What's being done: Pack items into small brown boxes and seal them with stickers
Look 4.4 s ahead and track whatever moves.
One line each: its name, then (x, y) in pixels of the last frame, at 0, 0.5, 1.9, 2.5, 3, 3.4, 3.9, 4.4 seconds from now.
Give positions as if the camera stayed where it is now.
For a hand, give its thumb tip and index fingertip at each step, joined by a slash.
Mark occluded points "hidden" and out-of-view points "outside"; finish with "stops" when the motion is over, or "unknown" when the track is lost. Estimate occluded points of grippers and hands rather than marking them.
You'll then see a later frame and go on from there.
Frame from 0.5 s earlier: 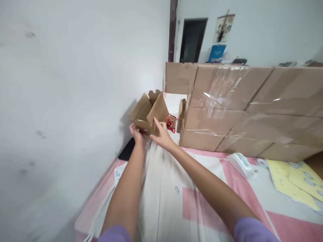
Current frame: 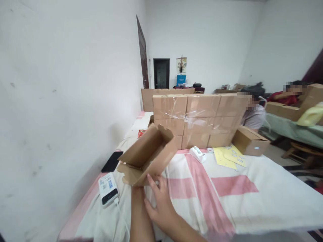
small brown cardboard box: (148, 155) hidden (193, 189) (193, 186) (192, 187) (193, 195) (197, 187) (200, 184)
white wrapped packet: hidden hidden (182, 191) (177, 190) (192, 190) hidden hidden hidden
right hand: (148, 202)/(147, 175) (182, 232)/(180, 208) (191, 197)/(178, 184) (182, 194)/(175, 182) (225, 189)/(210, 177) (210, 186)/(212, 159) (208, 181)/(204, 180) (204, 153)/(204, 155)

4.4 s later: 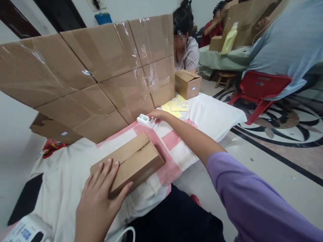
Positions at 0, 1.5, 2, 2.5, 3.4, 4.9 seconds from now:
small brown cardboard box: (131, 163) (129, 163) (128, 163) (127, 162) (134, 169) (113, 208)
strip of clear tape: hidden hidden hidden (150, 122) hidden (94, 233)
left hand: (129, 183)/(119, 162) (127, 182)/(116, 164) (127, 182)/(116, 163) (126, 181)/(116, 163) (125, 183)/(119, 161) outside
right hand: (148, 117)/(149, 119) (154, 117)/(155, 118) (150, 119)/(153, 123) (152, 123)/(152, 124) unknown

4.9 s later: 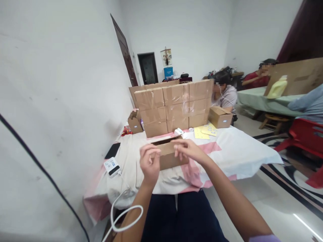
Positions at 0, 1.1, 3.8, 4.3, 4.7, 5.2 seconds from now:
small blue-edged white sticker: hidden hidden hidden (197, 135) (187, 146) (187, 147)
strip of clear tape: (167, 151) (164, 146) hidden hidden (156, 145) hidden
right hand: (174, 147)/(169, 143) (172, 145)/(168, 141) (212, 128)/(210, 127) (196, 136)/(198, 136) (187, 146)/(188, 147) (187, 146)/(190, 147)

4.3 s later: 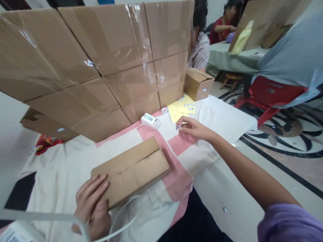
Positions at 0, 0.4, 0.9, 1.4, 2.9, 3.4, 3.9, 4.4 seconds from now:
small blue-edged white sticker: (178, 126) (166, 155) (166, 156) hidden (167, 156) (167, 157) (166, 157) hidden
left hand: (104, 197)/(105, 185) (103, 200)/(82, 183) (92, 204)/(79, 185) (97, 181)/(99, 182) unknown
right hand: (178, 129)/(180, 127) (167, 157)/(169, 154) (166, 154)/(171, 152) (152, 156)/(156, 144) (169, 156)/(169, 157) (167, 155)/(169, 156) (167, 158)/(170, 157) (163, 157)/(164, 156)

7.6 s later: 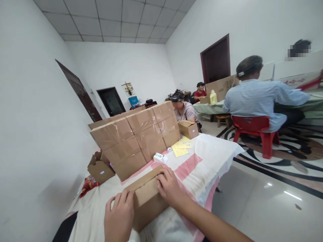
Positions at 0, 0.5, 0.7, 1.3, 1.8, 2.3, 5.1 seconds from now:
small brown cardboard box: (146, 197) (146, 198) (146, 199) (147, 193) (145, 192) (147, 192) (195, 130)
left hand: (127, 200)/(132, 194) (131, 197)/(133, 195) (132, 198)/(134, 196) (126, 191)/(126, 191) (124, 189)/(124, 190) (127, 197)/(129, 196) (144, 230)/(138, 209)
right hand: (160, 182)/(156, 181) (158, 181)/(157, 183) (158, 180)/(158, 182) (158, 181)/(155, 180) (157, 180)/(155, 180) (157, 181)/(154, 180) (195, 133)/(201, 128)

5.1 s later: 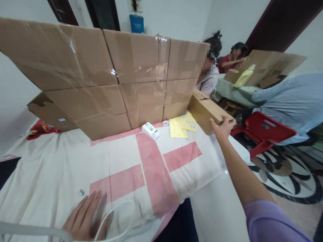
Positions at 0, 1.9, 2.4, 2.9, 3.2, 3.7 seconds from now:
small brown cardboard box: (51, 114) (11, 123) (67, 175) (132, 194) hidden hidden
red snack packet: (41, 129) hidden hidden hidden (40, 150) (127, 161)
left hand: (106, 215)/(101, 196) outside unknown
right hand: (212, 119)/(222, 116) (22, 141)/(16, 123) outside outside/(103, 227) unknown

